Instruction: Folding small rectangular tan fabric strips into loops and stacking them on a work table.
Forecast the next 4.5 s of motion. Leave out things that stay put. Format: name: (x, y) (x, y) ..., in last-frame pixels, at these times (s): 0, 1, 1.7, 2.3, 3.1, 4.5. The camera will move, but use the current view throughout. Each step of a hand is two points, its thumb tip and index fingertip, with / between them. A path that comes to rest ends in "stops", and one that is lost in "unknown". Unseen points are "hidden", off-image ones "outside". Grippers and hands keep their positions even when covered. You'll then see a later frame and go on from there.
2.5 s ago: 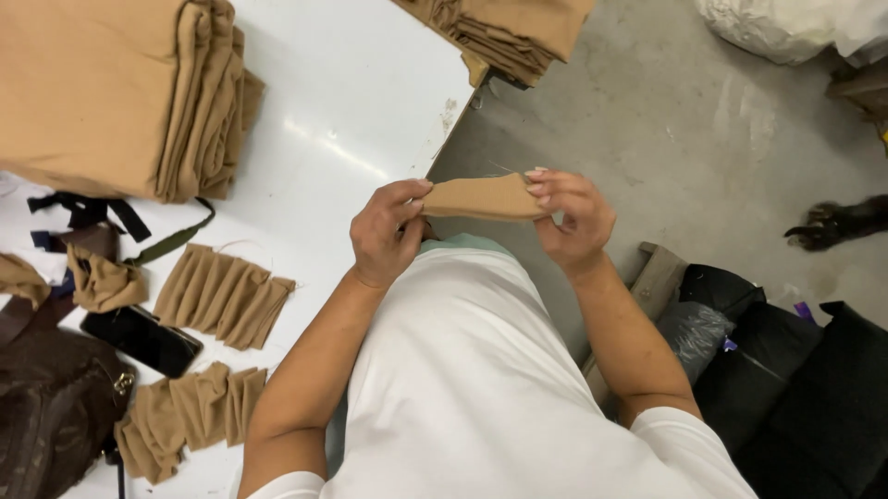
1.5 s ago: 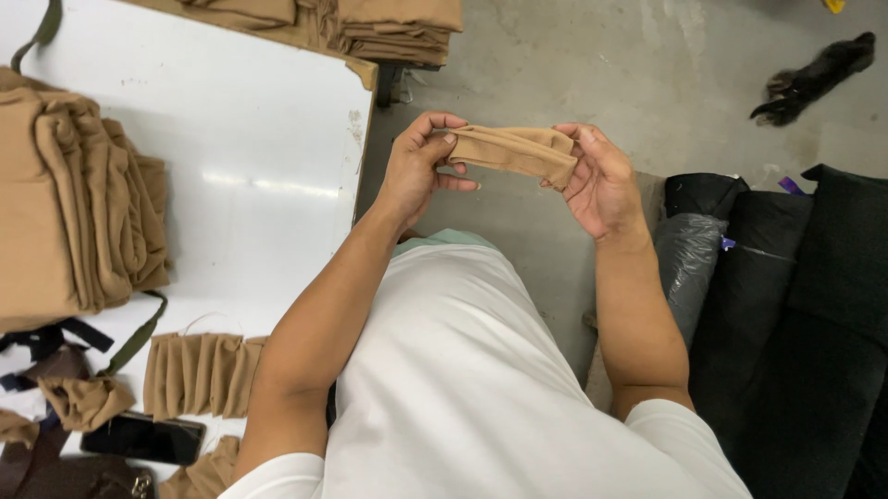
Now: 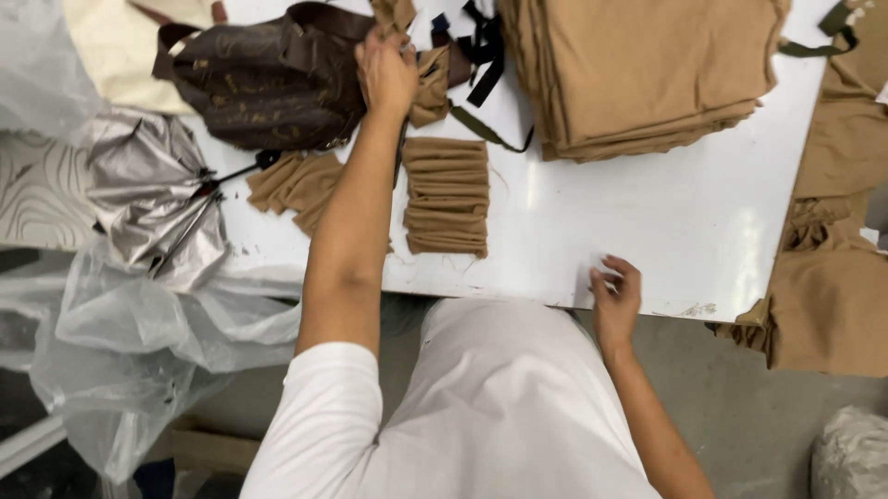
tan fabric strip: (393, 17) (627, 292) (667, 299) (646, 301) (607, 301) (562, 301)
left hand: (407, 47)/(408, 39) (589, 275)/(596, 243) (599, 262)/(595, 246) (599, 275)/(615, 258) (560, 261)/(568, 257) (515, 275)/(522, 282)
right hand: (595, 271)/(609, 262) (630, 293)/(627, 284) (680, 304)/(667, 298) (620, 302)/(646, 273) (628, 324)/(628, 306) (609, 306)/(605, 302)

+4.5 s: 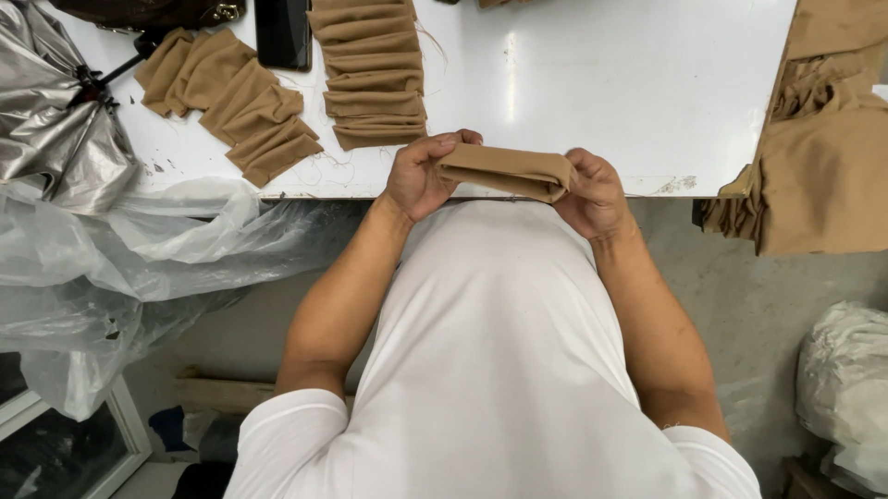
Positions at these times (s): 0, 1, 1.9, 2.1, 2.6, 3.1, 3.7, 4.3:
tan fabric strip: (505, 169) (380, 153) stops
tan fabric strip: hidden hidden hidden hidden outside (511, 155) (579, 196) (564, 230)
left hand: (450, 146)/(459, 153) (350, 156)/(339, 146) unknown
right hand: (566, 178)/(560, 173) (422, 159)/(430, 157) (516, 171)/(529, 164) (534, 175)/(546, 170) (504, 145)/(514, 123) (551, 173)/(550, 153) (590, 201)/(586, 171) (586, 214)/(574, 212)

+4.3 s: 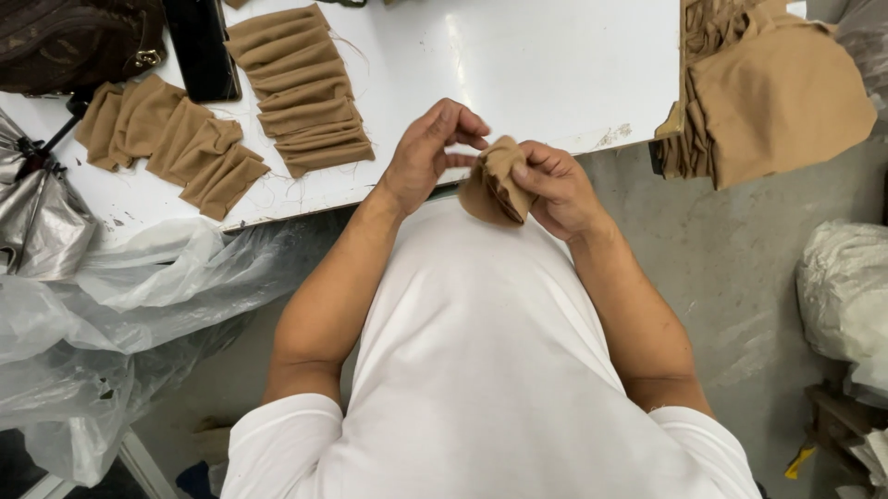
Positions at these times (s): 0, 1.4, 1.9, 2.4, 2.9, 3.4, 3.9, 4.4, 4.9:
tan fabric strip: (497, 183) (418, 157) (441, 171) (361, 187) (333, 173) (326, 176) (233, 203) (233, 189) (233, 189)
left hand: (451, 103)/(476, 127) (353, 178)/(353, 160) (397, 214)/(390, 182) (331, 205)/(321, 189) (301, 192)/(295, 179) (284, 175)/(277, 170) (211, 217)/(201, 214) (167, 222)/(157, 217) outside
right hand: (513, 163)/(503, 164) (482, 117)/(483, 137) (491, 121)/(500, 138) (395, 185)/(398, 176) (367, 169)/(369, 155) (365, 166)/(370, 158) (257, 180)/(256, 177) (304, 114)/(305, 113) (494, 158)/(497, 161)

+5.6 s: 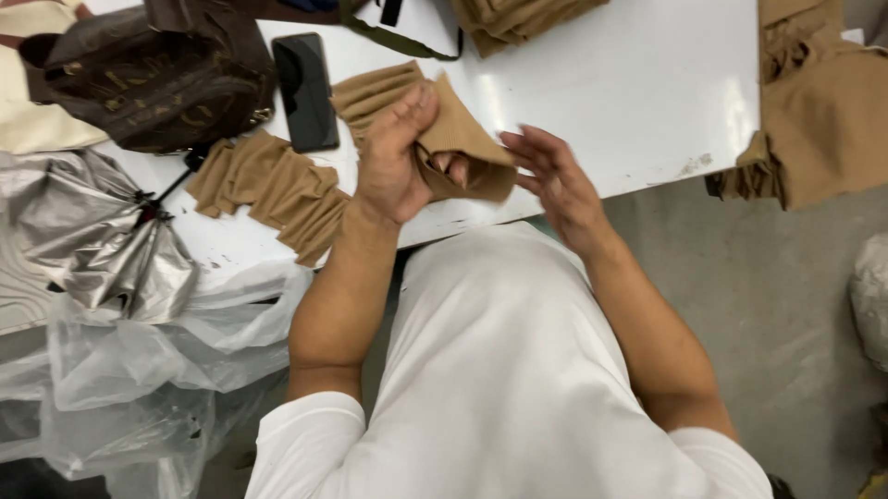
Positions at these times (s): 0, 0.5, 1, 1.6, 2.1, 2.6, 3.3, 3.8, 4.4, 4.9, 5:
tan fabric strip: (465, 146) (569, 209) (605, 205) (610, 183) (611, 161) (570, 176) (555, 183) (450, 235) (361, 246) (379, 245) (413, 233)
left hand: (432, 93)/(449, 116) (533, 188)/(543, 184) (591, 205)/(594, 172) (580, 154)/(588, 136) (575, 142)/(576, 132) (550, 172)/(541, 153) (527, 182)/(514, 181) (408, 244)/(403, 243) (325, 266)/(320, 265) (334, 264)/(337, 263) (371, 252)/(367, 246)
right hand: (550, 186)/(526, 131) (626, 208)/(606, 178) (651, 190)/(644, 189) (676, 197)/(659, 198) (676, 163)/(668, 157) (605, 175)/(611, 149) (596, 176)/(605, 169) (490, 218)/(484, 205) (387, 233)/(382, 221) (412, 233)/(407, 224) (450, 219)/(447, 204)

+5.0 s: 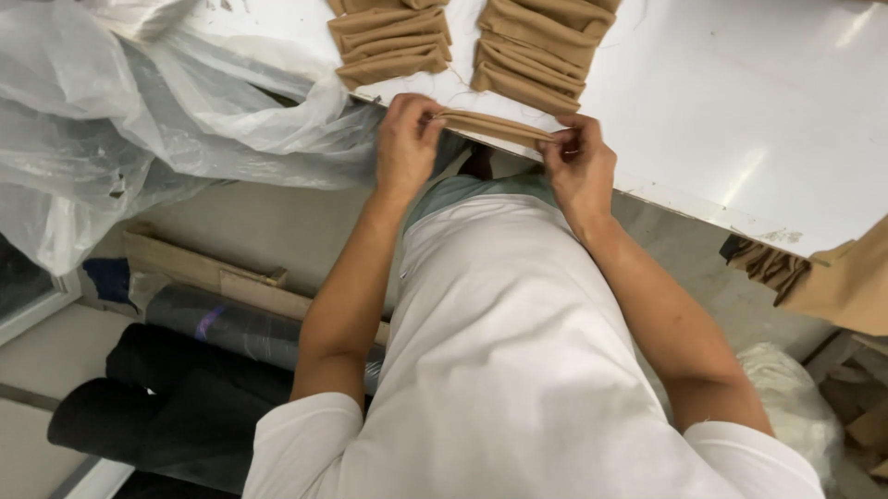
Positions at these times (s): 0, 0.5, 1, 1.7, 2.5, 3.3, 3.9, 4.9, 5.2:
tan fabric strip: (524, 96) (527, 94) (566, 131) (673, 164) (675, 176) (690, 161) (709, 137) stops
tan fabric strip: (494, 129) (520, 102) (551, 154) (662, 176) (681, 162) (683, 167) (665, 178) (690, 175) (692, 168)
left hand: (440, 121)/(440, 111) (473, 93)/(478, 64) (502, 141)/(501, 126) (618, 157)/(632, 150) (646, 151)/(653, 149) (639, 134)/(670, 139) (679, 98)/(648, 108) (647, 146)/(644, 150) (681, 139)/(651, 136)
right hand: (551, 143)/(560, 124) (571, 132)/(577, 121) (612, 168)/(621, 150) (718, 209)/(718, 203) (716, 196)/(722, 195) (723, 200)/(730, 193) (763, 164)/(780, 156) (761, 192)/(756, 189) (725, 183)/(732, 181)

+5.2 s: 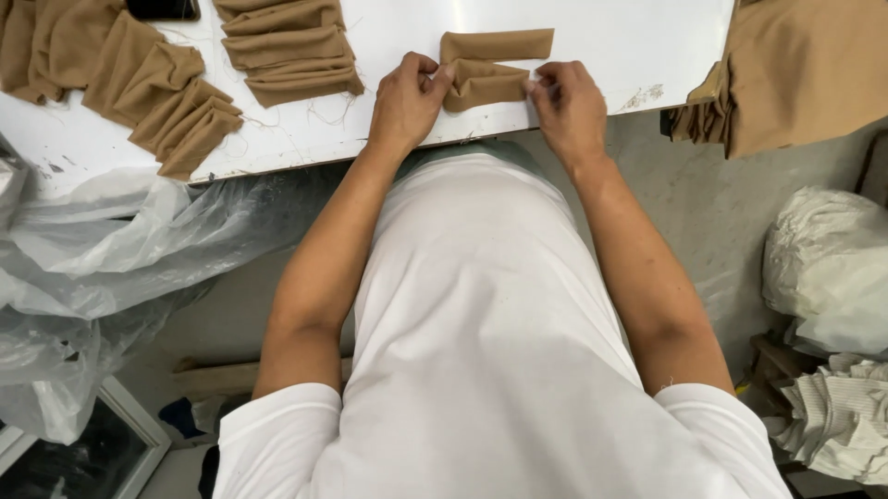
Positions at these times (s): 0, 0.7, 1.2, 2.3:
tan fabric strip: (497, 44) (497, 44) (476, 53) (312, 143)
tan fabric strip: (488, 86) (468, 114) (271, 142) (142, 162)
left hand: (450, 68)/(435, 79) (432, 125)/(421, 121) (243, 158)/(228, 141) (308, 172)/(309, 136)
right hand: (529, 82)/(539, 75) (524, 103)/(523, 102) (435, 73)/(421, 62) (335, 155)/(334, 129)

